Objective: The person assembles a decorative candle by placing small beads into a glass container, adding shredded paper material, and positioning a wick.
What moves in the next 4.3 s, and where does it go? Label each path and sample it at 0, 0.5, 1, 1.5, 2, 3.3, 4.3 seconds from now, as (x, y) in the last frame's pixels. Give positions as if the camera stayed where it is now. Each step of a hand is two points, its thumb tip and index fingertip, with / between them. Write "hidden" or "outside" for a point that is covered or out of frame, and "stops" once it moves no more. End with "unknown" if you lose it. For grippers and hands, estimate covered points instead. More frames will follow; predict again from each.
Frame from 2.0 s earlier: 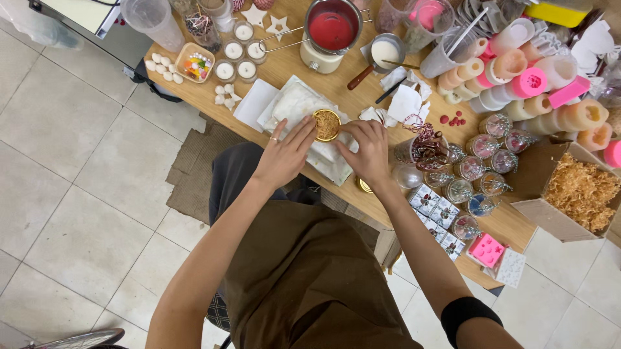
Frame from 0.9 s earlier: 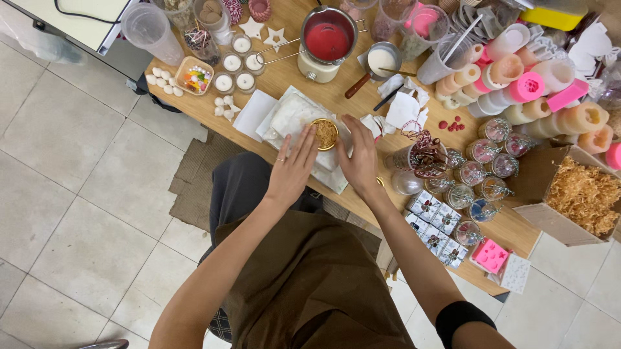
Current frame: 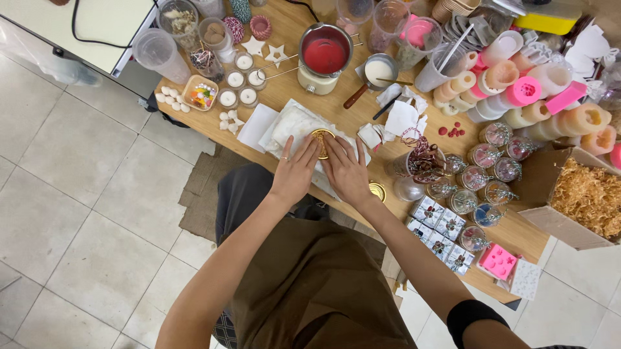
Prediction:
left hand: (307, 171)/(317, 145) (316, 181)/(311, 143) (310, 176)/(311, 147) (308, 176)/(309, 145) (303, 171)/(309, 144) (193, 171)/(170, 153) (47, 11)/outside
right hand: (323, 163)/(326, 141) (324, 167)/(324, 136) (315, 170)/(316, 138) (320, 171)/(319, 144) (317, 168)/(319, 140) (230, 187)/(215, 163) (195, 160)/(186, 131)

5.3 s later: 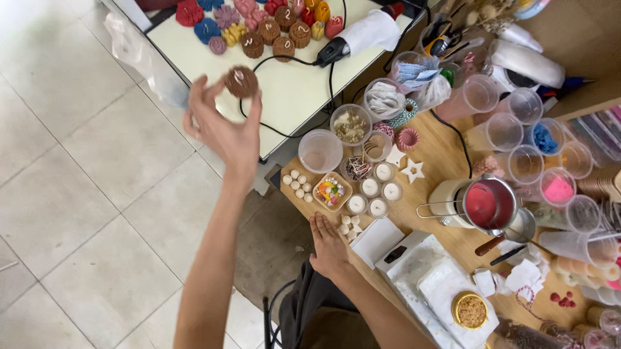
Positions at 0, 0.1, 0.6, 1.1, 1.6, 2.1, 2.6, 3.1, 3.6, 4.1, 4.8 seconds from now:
brown molded candle: (241, 81) (272, 136) (344, 313) (455, 308) (451, 305) (453, 301) (452, 306) (445, 297) stops
left hand: (258, 94)/(200, 76) (292, 155)/(230, 142) (369, 346)/(338, 340) outside/(485, 338) outside/(495, 345) outside/(496, 344) outside/(448, 344) (364, 273)/(362, 266) (399, 159)/(403, 154) (380, 139)/(383, 131) (489, 256)/(490, 243)
right hand: (312, 254)/(315, 217) (315, 250)/(318, 216) (395, 343)/(399, 335) outside outside outside outside outside outside outside outside

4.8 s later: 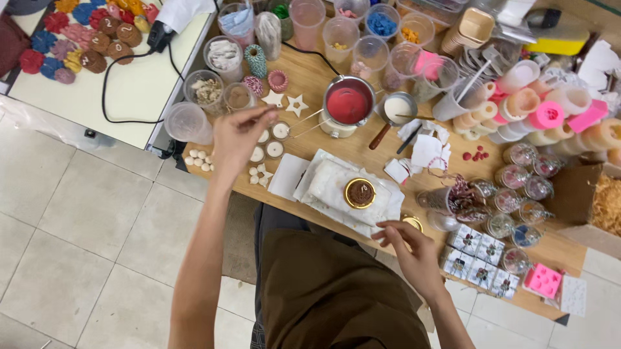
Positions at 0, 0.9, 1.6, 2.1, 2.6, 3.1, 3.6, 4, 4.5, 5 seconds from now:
small round kraft tag: (271, 110) (390, 269) (387, 262) (388, 237) (376, 232) (377, 232) hidden hidden hidden hidden
clear plastic dome: (442, 219) (442, 219) (442, 219) (442, 219) (442, 219) (442, 219) (442, 219) (442, 219) (442, 219) (434, 241)
left hand: (272, 118)/(271, 108) (390, 276)/(386, 250) (381, 264)/(382, 254) (370, 253)/(362, 240) (368, 250)/(362, 238) (365, 251)/(360, 238) (365, 251)/(360, 239) (361, 252)/(356, 240) (388, 272)/(385, 259) (391, 279)/(389, 266)
right hand: (388, 228)/(378, 224) (399, 276)/(395, 265) (400, 275)/(395, 263) (397, 241)/(396, 231) (380, 235)/(380, 230) (381, 235)/(379, 232) (382, 245)/(378, 234) (409, 249)/(414, 239) (439, 255)/(460, 233) (440, 260)/(456, 233)

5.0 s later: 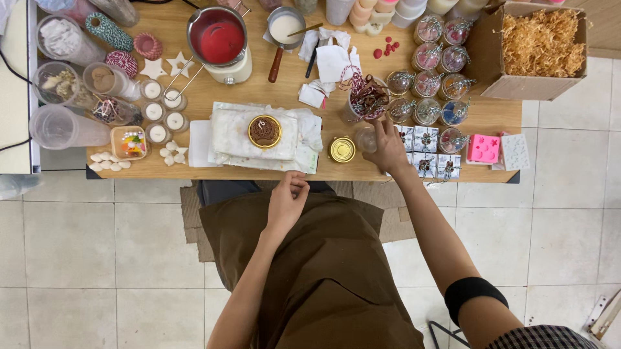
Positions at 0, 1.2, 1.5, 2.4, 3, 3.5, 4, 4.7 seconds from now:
clear plastic dome: (368, 140) (354, 152) (265, 144) (248, 137) stops
left hand: (307, 187)/(303, 176) (275, 190)/(270, 179) (265, 189)/(260, 180) (261, 192)/(255, 184) (266, 188)/(261, 178) (303, 191)/(299, 179) (310, 207)/(307, 195) (330, 204)/(327, 190)
right hand: (367, 154)/(371, 121) (348, 180)/(357, 145) (270, 161)/(271, 125) (253, 156)/(241, 122) (249, 165)/(238, 120) (353, 124)/(364, 114) (373, 121)/(377, 108) (392, 116)/(387, 102)

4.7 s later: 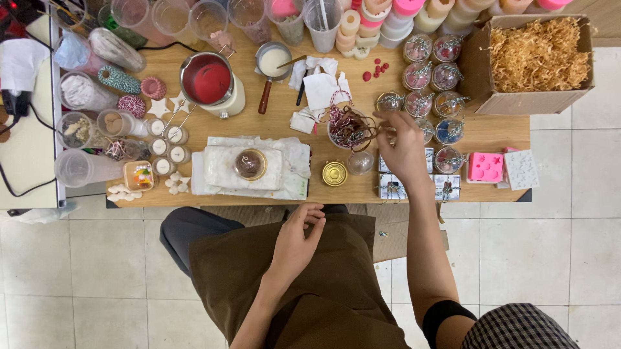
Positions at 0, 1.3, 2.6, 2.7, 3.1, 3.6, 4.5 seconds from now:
green and white twine piece: (373, 131) (363, 84) (387, 134) (382, 130) (320, 140) (314, 152) (332, 167)
left hand: (323, 220)/(321, 207) (346, 129)/(345, 115) (344, 129)/(369, 107) (318, 115)/(341, 99) (221, 90)/(231, 77) (184, 104)/(178, 95) (307, 165)/(326, 164)
right hand: (380, 131)/(374, 117) (373, 70)/(377, 66) (407, 155)/(409, 152) (420, 155)/(419, 152) (489, 164)/(476, 151) (530, 203)/(524, 184) (410, 119)/(365, 129)

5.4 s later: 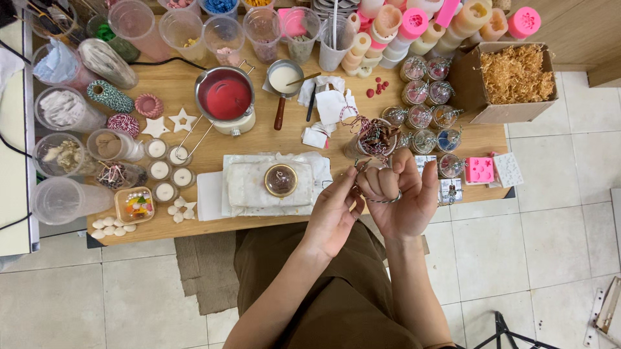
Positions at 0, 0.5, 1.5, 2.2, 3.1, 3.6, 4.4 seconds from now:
green and white twine piece: (376, 199) (386, 200) (260, 184) (287, 213) (289, 206) (272, 213) (272, 213)
left hand: (349, 172)/(357, 173) (356, 189)/(362, 186) (213, 178)/(224, 168) (262, 216)/(266, 216) (254, 178)/(244, 171) (257, 177)/(246, 168) (279, 175)/(272, 143)
right hand: (438, 163)/(400, 173) (442, 157)/(392, 168) (376, 181)/(361, 154) (314, 208)/(318, 210) (301, 174)/(303, 172) (298, 199)/(289, 151) (294, 202)/(280, 165)

